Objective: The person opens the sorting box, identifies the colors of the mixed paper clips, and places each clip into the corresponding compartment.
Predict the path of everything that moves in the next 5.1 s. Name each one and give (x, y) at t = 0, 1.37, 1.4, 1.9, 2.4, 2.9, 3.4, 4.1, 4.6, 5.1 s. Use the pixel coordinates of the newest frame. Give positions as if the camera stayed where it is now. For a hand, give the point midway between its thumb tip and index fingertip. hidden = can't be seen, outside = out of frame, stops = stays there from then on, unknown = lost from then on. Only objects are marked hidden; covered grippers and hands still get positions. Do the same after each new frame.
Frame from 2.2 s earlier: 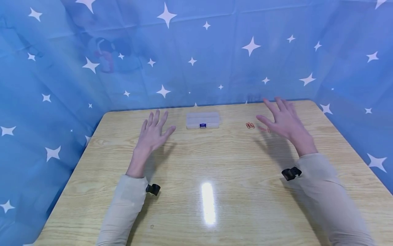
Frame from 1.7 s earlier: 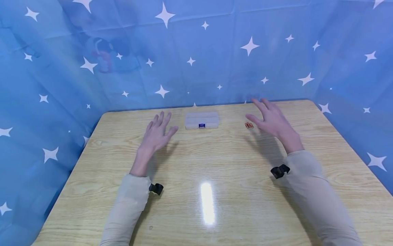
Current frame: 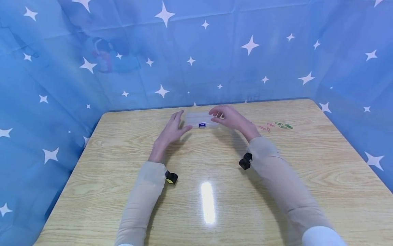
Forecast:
right hand: (215, 117) (210, 125) (210, 125) (210, 124) (210, 126) (211, 126) (217, 120) (219, 119) (219, 116) (219, 109)

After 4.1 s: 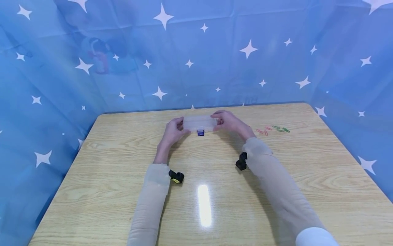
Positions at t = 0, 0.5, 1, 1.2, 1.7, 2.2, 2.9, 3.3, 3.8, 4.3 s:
right hand: (217, 122) (217, 119) (218, 112) (217, 110) (217, 109) (220, 112) (220, 114) (221, 114) (225, 112) (233, 112)

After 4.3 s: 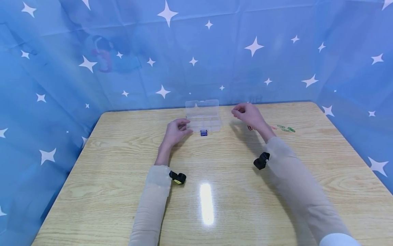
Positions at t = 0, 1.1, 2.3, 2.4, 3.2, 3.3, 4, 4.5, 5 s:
red paper clip: hidden (254, 126) (251, 123) (248, 122) (223, 120) (220, 120) (216, 130) stops
right hand: (237, 111) (257, 122) (259, 125) (256, 123) (232, 121) (229, 122) (226, 124) (240, 122) (254, 124)

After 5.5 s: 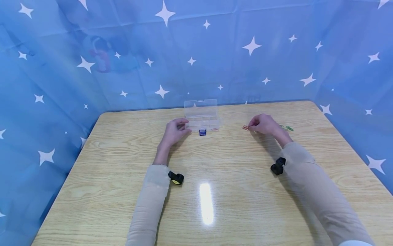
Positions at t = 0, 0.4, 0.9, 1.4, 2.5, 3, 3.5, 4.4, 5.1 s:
red paper clip: (247, 127) (246, 126) (235, 122) (220, 121) (214, 126) stops
red paper clip: (244, 128) (244, 128) hidden hidden hidden hidden (244, 128) (238, 123) (217, 121)
right hand: (254, 128) (254, 127) (242, 123) (228, 122) (230, 121) (244, 122) (252, 127) (247, 124) (226, 121)

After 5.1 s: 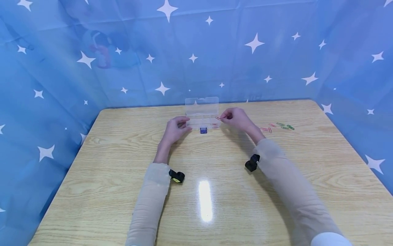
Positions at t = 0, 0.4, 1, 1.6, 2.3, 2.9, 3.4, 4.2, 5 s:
pink paper clip: (264, 128) (264, 128) hidden hidden (264, 127) (258, 125) (238, 120) (209, 120) (209, 125)
right hand: (227, 120) (224, 121) (239, 119) (261, 121) (273, 129) (265, 126) (245, 121) (217, 121) (224, 120)

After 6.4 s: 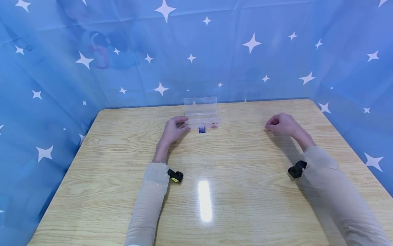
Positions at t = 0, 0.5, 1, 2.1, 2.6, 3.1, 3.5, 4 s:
pink paper clip: (268, 130) (269, 129) (267, 127) (244, 119) (221, 117) (206, 119) (206, 121) (206, 124)
right hand: (271, 127) (275, 130) (275, 129) (250, 121) (228, 118) (213, 119) (214, 120) (222, 119)

